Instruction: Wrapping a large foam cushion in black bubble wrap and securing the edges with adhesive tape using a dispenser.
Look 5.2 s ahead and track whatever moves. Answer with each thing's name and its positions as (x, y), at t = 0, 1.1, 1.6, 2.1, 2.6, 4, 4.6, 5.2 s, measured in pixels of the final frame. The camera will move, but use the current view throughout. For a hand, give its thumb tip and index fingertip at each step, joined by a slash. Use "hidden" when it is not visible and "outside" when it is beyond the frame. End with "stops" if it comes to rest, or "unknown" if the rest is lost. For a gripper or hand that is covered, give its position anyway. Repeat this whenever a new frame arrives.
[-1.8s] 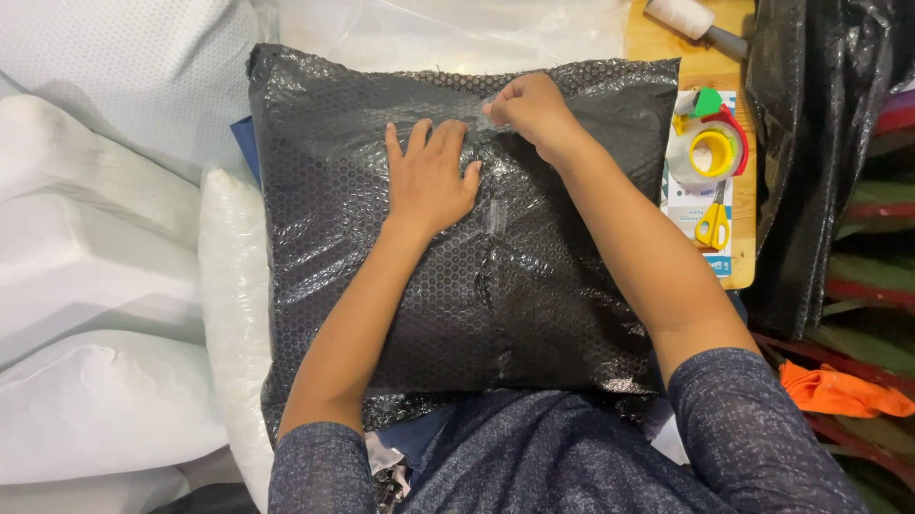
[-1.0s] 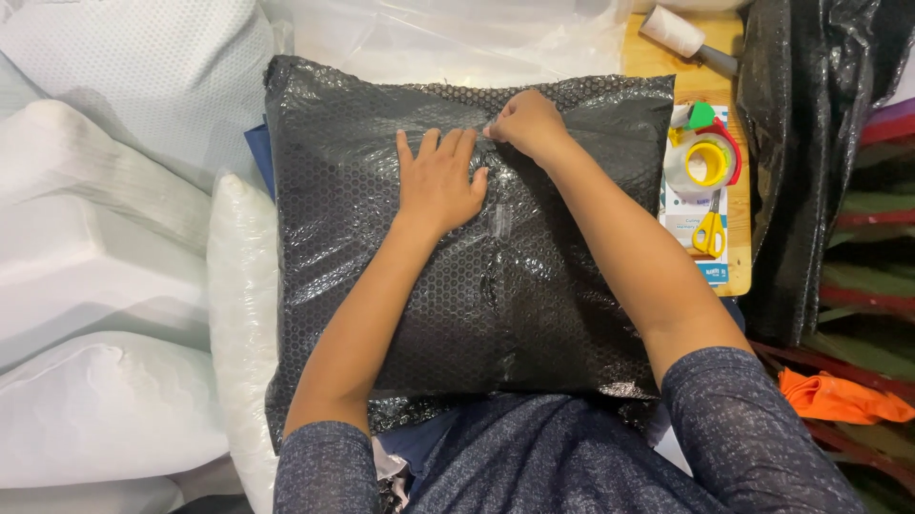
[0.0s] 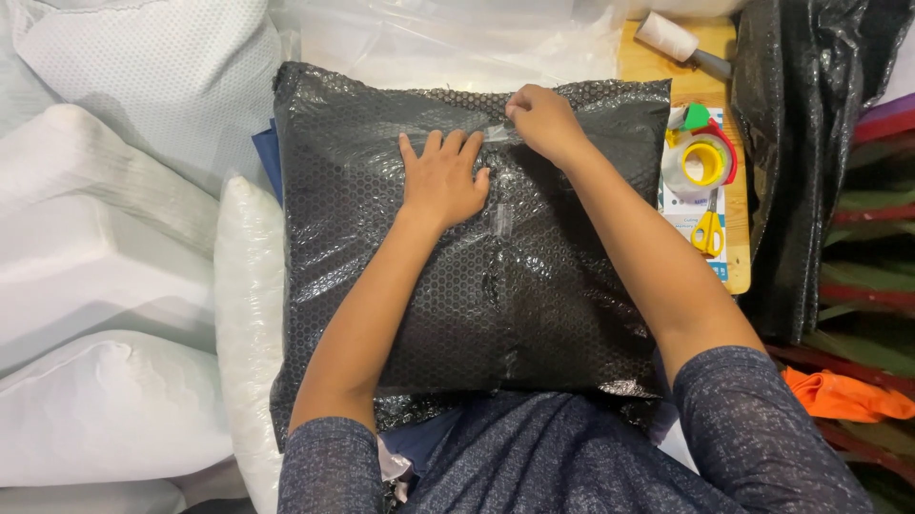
black bubble-wrapped cushion: (472, 246) (475, 252) (477, 251) (479, 253) (477, 257) (489, 262) (498, 282) (493, 287)
short piece of clear tape: (499, 134) (496, 141) (493, 142) (483, 135) (480, 126) stops
left hand: (481, 171)/(474, 132) (487, 175)/(487, 142) (487, 176)/(485, 145) (469, 167)/(473, 113) (465, 165)/(467, 103) (355, 285)/(312, 265) (322, 292)/(297, 270) (327, 287)/(295, 267)
right hand: (515, 111)/(512, 112) (509, 162)/(499, 144) (512, 164)/(500, 146) (508, 163)/(490, 134) (489, 145)/(480, 138) (615, 277)/(643, 249) (642, 280)/(682, 256) (638, 252)/(667, 242)

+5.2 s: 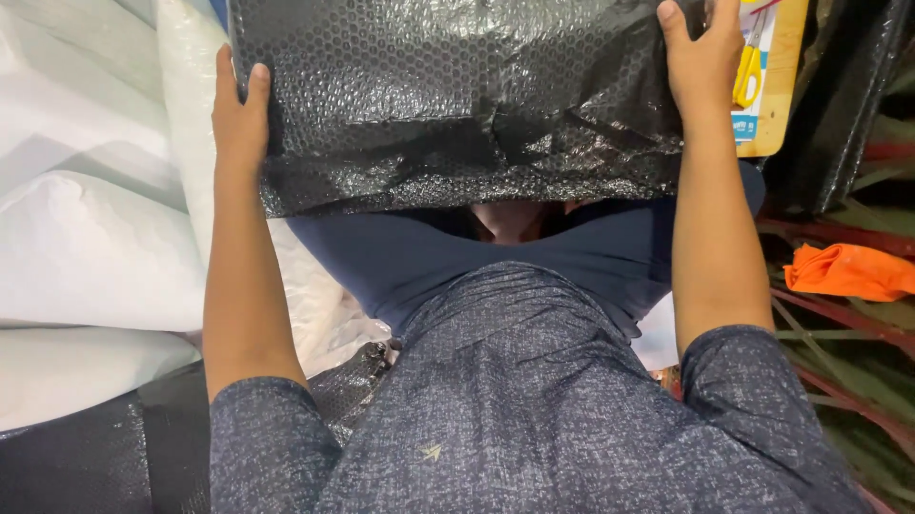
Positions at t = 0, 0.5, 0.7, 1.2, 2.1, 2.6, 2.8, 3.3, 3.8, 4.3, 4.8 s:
black bubble-wrapped cushion: (460, 64) (469, 63) (473, 30) (465, 3) outside (455, 80) stops
tape dispenser with clear roll: (758, 4) (758, 4) (758, 4) (758, 4) outside (590, 144) (514, 205) (503, 247) (500, 254) (497, 258) (497, 262)
left hand: (263, 71)/(225, 49) (276, 173)/(251, 156) (264, 184)/(247, 170) (255, 183)/(239, 163) (328, 200)/(321, 179) (524, 164)/(510, 102) (522, 169)/(534, 118) (520, 230)/(519, 200) (517, 229)/(514, 213) (519, 233)/(517, 219) (520, 233)/(513, 228)
right hand: (662, 8)/outside (532, 194)/(533, 171) (540, 202)/(544, 177) (840, 482)/(825, 495) outside (590, 135)/(612, 112) (528, 204)/(535, 174) (522, 212)/(525, 189) (524, 208)/(522, 206) (526, 224)/(530, 211) (521, 235)/(524, 214)

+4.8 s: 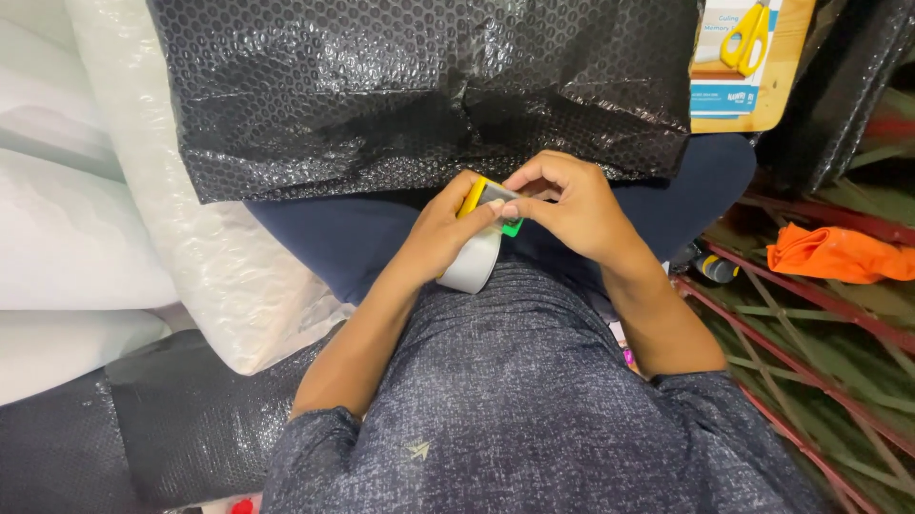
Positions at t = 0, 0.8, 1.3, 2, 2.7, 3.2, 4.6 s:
left hand: (505, 209)/(497, 201) (488, 197)/(499, 172) (492, 201)/(508, 181) (494, 193)/(509, 178) (507, 209)/(511, 202) (497, 201)/(507, 201) (484, 200)/(501, 195)
right hand: (506, 210)/(510, 187) (506, 200)/(516, 191) (518, 193)/(527, 190) (520, 197)/(530, 194) (534, 195)/(538, 192) (563, 191)/(550, 185) (543, 175)/(555, 149)

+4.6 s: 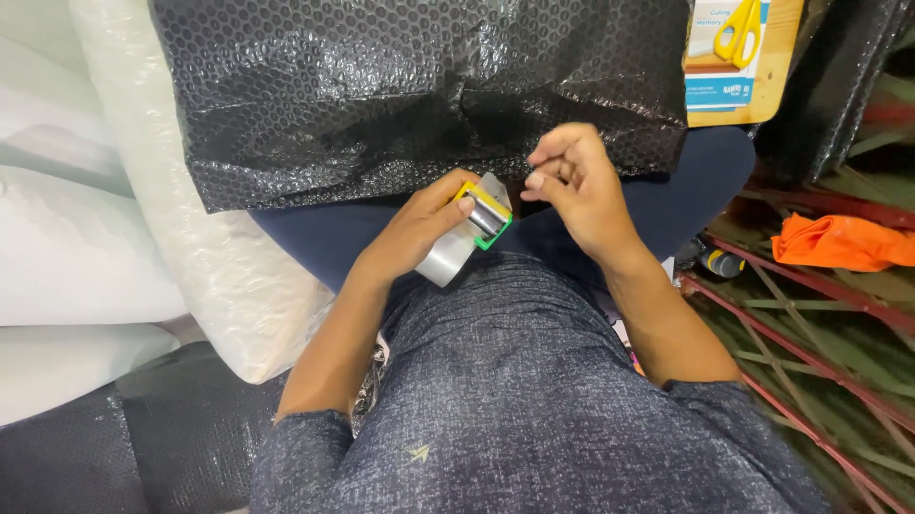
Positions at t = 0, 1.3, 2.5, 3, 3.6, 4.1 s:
tape dispenser with clear roll: (463, 236) (463, 247) (484, 231) (518, 251) (585, 119) (663, 70)
short piece of clear tape: hidden hidden (500, 207) (501, 176) hidden hidden
left hand: (472, 203)/(490, 197) (476, 218)/(486, 213) (489, 224)/(485, 201) (504, 268)/(507, 227) (533, 64)/(568, 40) outside
right hand: (531, 175)/(541, 148) (501, 202)/(508, 202) (489, 200)/(497, 201) (503, 163)/(505, 166) (628, 164)/(579, 140) (732, 105)/(659, 121)

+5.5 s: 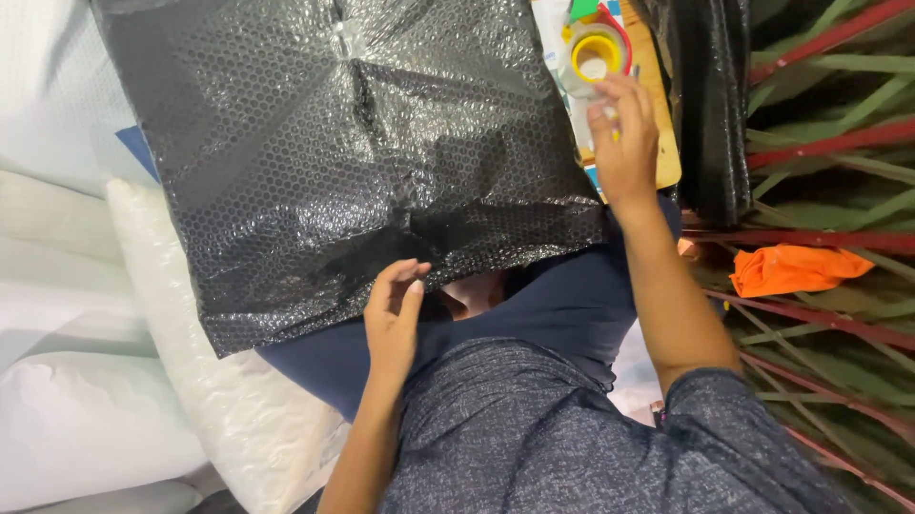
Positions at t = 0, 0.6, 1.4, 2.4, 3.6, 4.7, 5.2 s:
short piece of clear tape: hidden (449, 276) (392, 290) (381, 293) (391, 315) (397, 315) (413, 303)
left hand: (419, 290)/(415, 264) (451, 270)/(449, 267) (384, 279)/(375, 220) (375, 288)/(373, 222) (398, 306)/(370, 248) (410, 312)/(376, 250) (408, 300)/(373, 264)
right hand: (592, 112)/(595, 91) (450, 281)/(441, 229) (491, 278)/(513, 285) (473, 293)/(497, 298) (435, 272)/(457, 312) (444, 277)/(462, 307) (432, 295)/(415, 276)

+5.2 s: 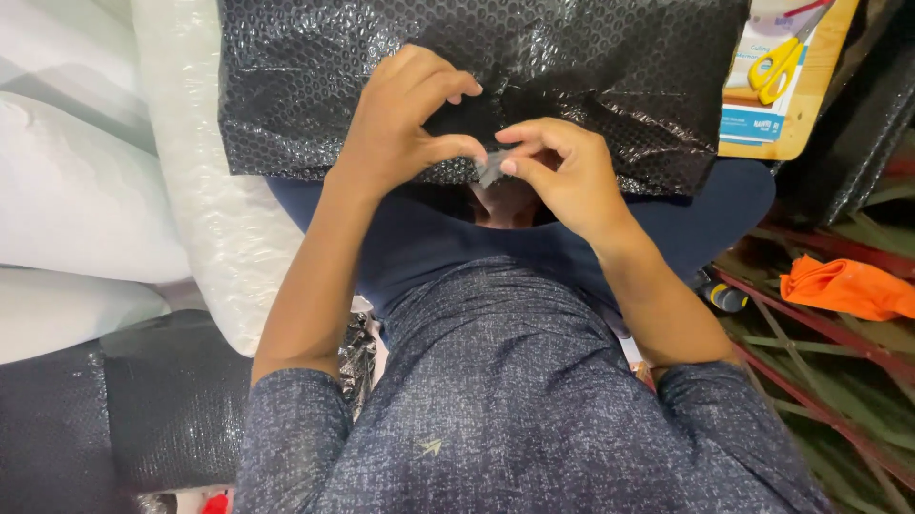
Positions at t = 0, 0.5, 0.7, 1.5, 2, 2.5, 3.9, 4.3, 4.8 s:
black bubble-wrapped cushion: (476, 60) (484, 55) (487, 54) (493, 27) (490, 1) outside outside outside (475, 1)
short piece of clear tape: (492, 167) (599, 159) (567, 168) (537, 143) (546, 116) (535, 114) outside outside (545, 128)
left hand: (490, 160)/(475, 96) (487, 161)/(502, 145) (495, 151)/(505, 140) (486, 155)/(510, 135) (477, 152)/(501, 118) outside outside outside (437, 139)/(454, 109)
right hand: (511, 169)/(502, 139) (593, 166)/(612, 152) (547, 191)/(570, 167) (545, 148)/(536, 146) (550, 121)/(549, 115) (542, 135)/(546, 116) outside outside (543, 123)/(544, 126)

